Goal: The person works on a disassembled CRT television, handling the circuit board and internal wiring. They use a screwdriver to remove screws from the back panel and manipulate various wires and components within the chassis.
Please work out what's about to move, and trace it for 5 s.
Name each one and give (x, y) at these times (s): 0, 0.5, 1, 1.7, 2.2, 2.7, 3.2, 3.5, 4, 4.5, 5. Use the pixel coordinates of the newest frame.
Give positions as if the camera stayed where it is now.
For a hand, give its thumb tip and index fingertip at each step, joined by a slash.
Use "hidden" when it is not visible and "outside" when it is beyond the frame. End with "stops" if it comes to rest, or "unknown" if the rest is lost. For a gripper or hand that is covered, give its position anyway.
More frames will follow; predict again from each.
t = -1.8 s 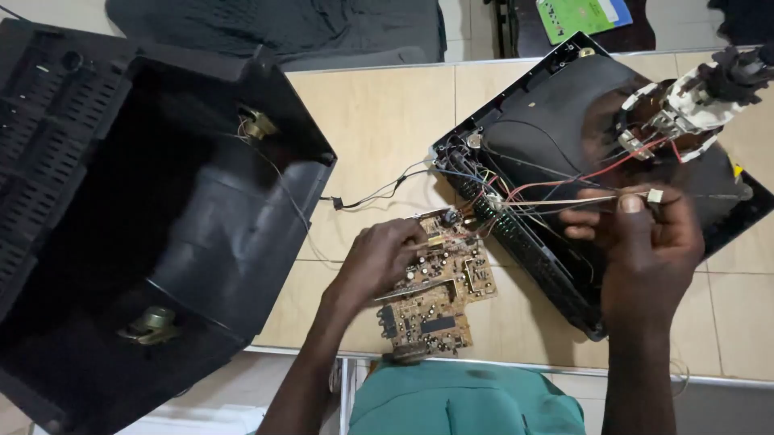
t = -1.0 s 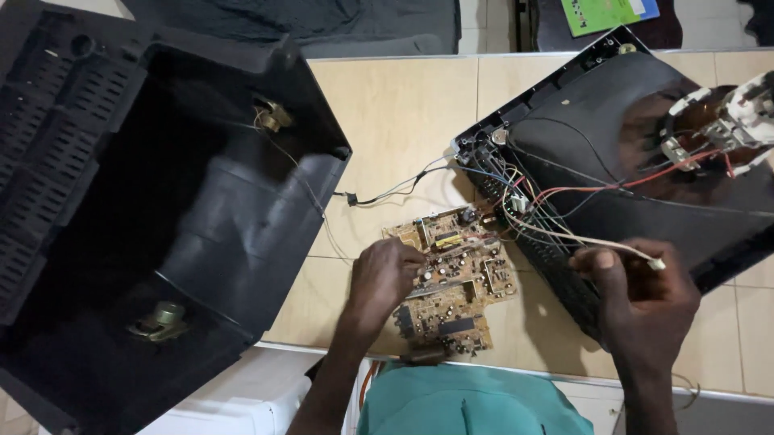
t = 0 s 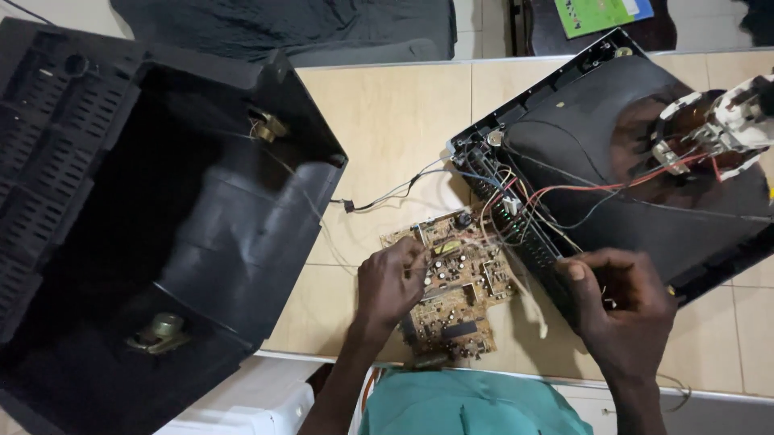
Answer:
beige cable with white connector: (508, 268) (491, 284) (475, 188) (476, 168) (485, 172) (526, 135) (573, 121) (575, 119) (570, 126) (557, 132) (556, 133)
thin grey speaker wire: (314, 211) (314, 211) (308, 228) (301, 244) (304, 247) (370, 141) (396, 133) (396, 137) (397, 139) (389, 146) (389, 147)
left hand: (422, 254)/(422, 255) (426, 249)/(427, 252) (347, 253)/(356, 239) (417, 263)/(419, 266) (409, 249)/(415, 247) (508, 179)/(506, 186) (465, 229)/(482, 211) (472, 226)/(474, 226) (454, 236)/(456, 229) (476, 235)/(476, 231) (470, 226)/(474, 226)
right hand: (577, 262)/(582, 264) (481, 338)/(479, 323) (451, 253)/(453, 199) (455, 244)/(441, 198) (468, 245)/(456, 190) (502, 228)/(541, 129) (561, 171)/(561, 164) (558, 181)/(559, 168) (554, 182)/(555, 170) (548, 187)/(545, 176) (547, 188)/(545, 178)

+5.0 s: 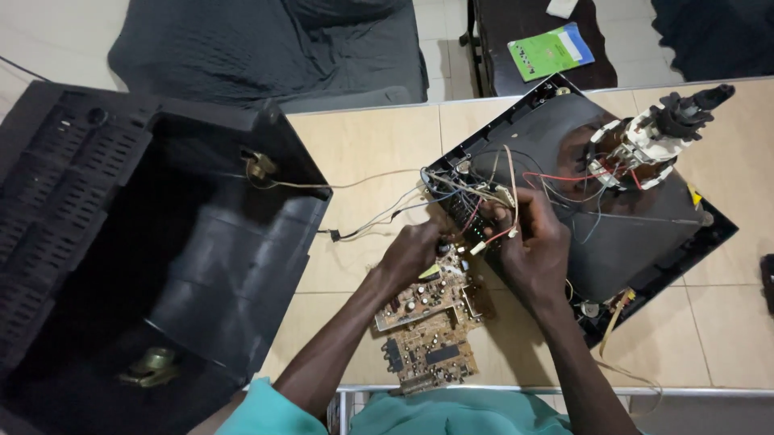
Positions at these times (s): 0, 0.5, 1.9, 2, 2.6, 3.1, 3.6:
beige cable with white connector: (509, 160) (558, 210) (594, 223) (604, 236) (568, 197) (558, 196) (558, 196)
thin grey speaker wire: (369, 178) (324, 193) (366, 212) (371, 207) (379, 242) (355, 242) (346, 289)
black and blue wires with connector: (381, 219) (381, 219) (369, 220) (373, 221) (366, 232) (369, 152) (412, 137)
left hand: (446, 246)/(450, 245) (430, 260)/(439, 241) (334, 243)/(337, 244) (339, 244)/(340, 243) (413, 225)/(404, 184) (354, 153)/(394, 162) (407, 143)/(399, 131)
right hand: (504, 204)/(501, 195) (536, 240)/(546, 232) (662, 300)/(651, 284) (692, 305)/(682, 289) (586, 316)/(586, 295) (565, 313)/(574, 296) (547, 324)/(541, 310)

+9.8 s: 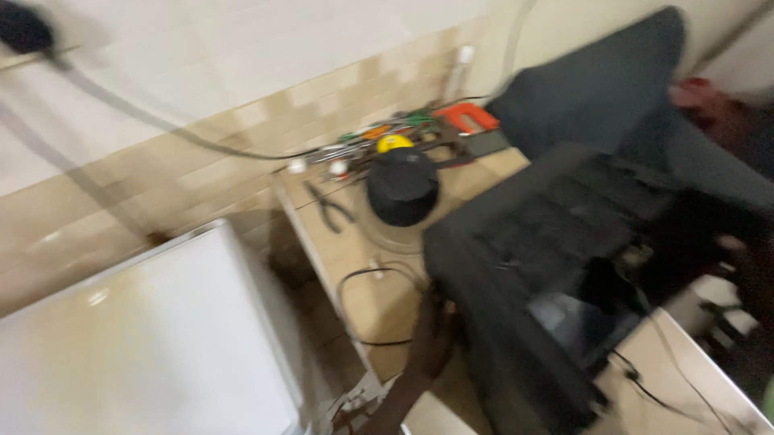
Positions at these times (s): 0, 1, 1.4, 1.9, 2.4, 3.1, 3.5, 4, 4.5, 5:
black plastic TV back cover: (568, 272) (509, 270) (506, 272) (451, 226) (520, 254) stops
thin grey speaker wire: (677, 362) (677, 362) (677, 362) (718, 364) outside outside outside (694, 377) (694, 377) (684, 339)
left hand: (449, 306)/(438, 281) (448, 305)/(443, 276) (445, 302)/(443, 276) (386, 380)/(390, 364) outside outside outside outside outside outside

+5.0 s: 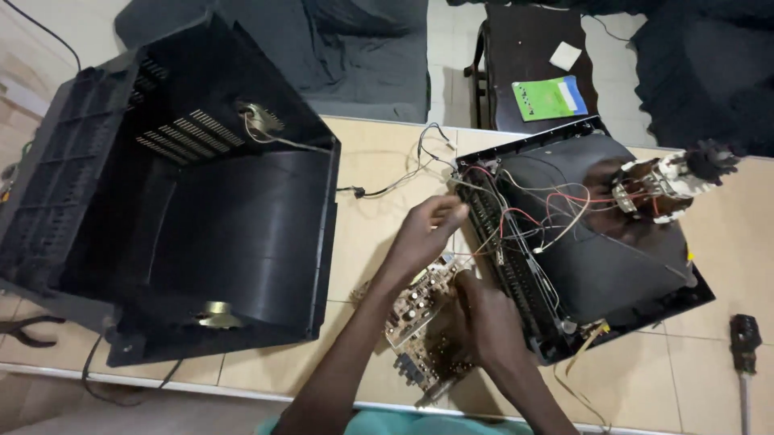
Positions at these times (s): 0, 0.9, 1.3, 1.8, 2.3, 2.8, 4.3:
brown circuit board: (423, 324) (436, 312) stops
CRT tube in black front frame: (583, 236) (583, 236) (583, 236) (557, 244) (565, 236) (599, 230) (641, 225)
thin grey speaker wire: (333, 151) (223, 144) (299, 252) stops
black and blue wires with connector: (417, 167) (417, 167) (417, 167) (417, 167) (417, 167) (417, 167) (452, 202)
left hand: (466, 206)/(464, 202) (209, 224)/(224, 199) (398, 230)/(400, 218) (532, 221)/(511, 218) (524, 213)/(526, 223) (570, 224)/(542, 215) (488, 235)/(500, 212)
right hand: (459, 300)/(459, 294) (499, 334)/(496, 310) (616, 330)/(602, 315) (698, 263)/(683, 271) (698, 254)/(687, 278) (713, 228)/(706, 254) outside/(759, 264)

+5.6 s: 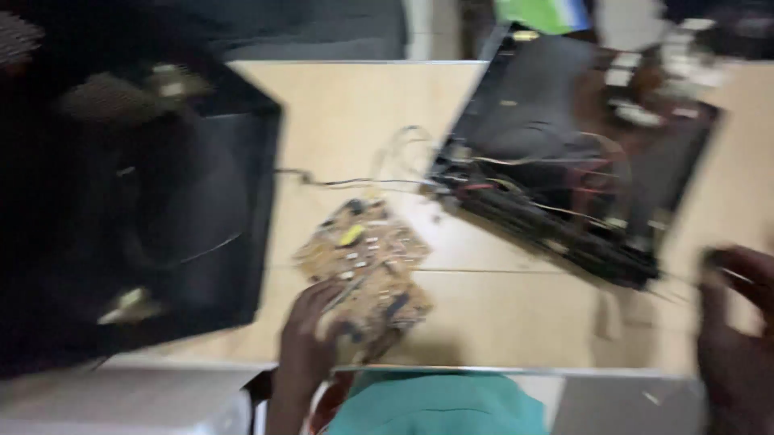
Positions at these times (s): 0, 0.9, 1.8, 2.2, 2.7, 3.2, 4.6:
black-handled screwdriver: (715, 281) (715, 281) (715, 281) (715, 281) (715, 281) (712, 305) outside
yellowish ribbon cable: (667, 271) (667, 271) outside (634, 275) (628, 294) stops
left hand: (340, 314)/(337, 288) (279, 301)/(270, 269) (497, 353)/(492, 328) (475, 337)/(476, 315) (518, 322)/(530, 302) (618, 317)/(628, 280) (632, 288)/(646, 274)
right hand: (712, 271)/(719, 258) (644, 332)/(663, 304) (760, 238)/(761, 225) (671, 277)/(658, 248) (680, 352)/(680, 323) (730, 305)/(742, 296) outside

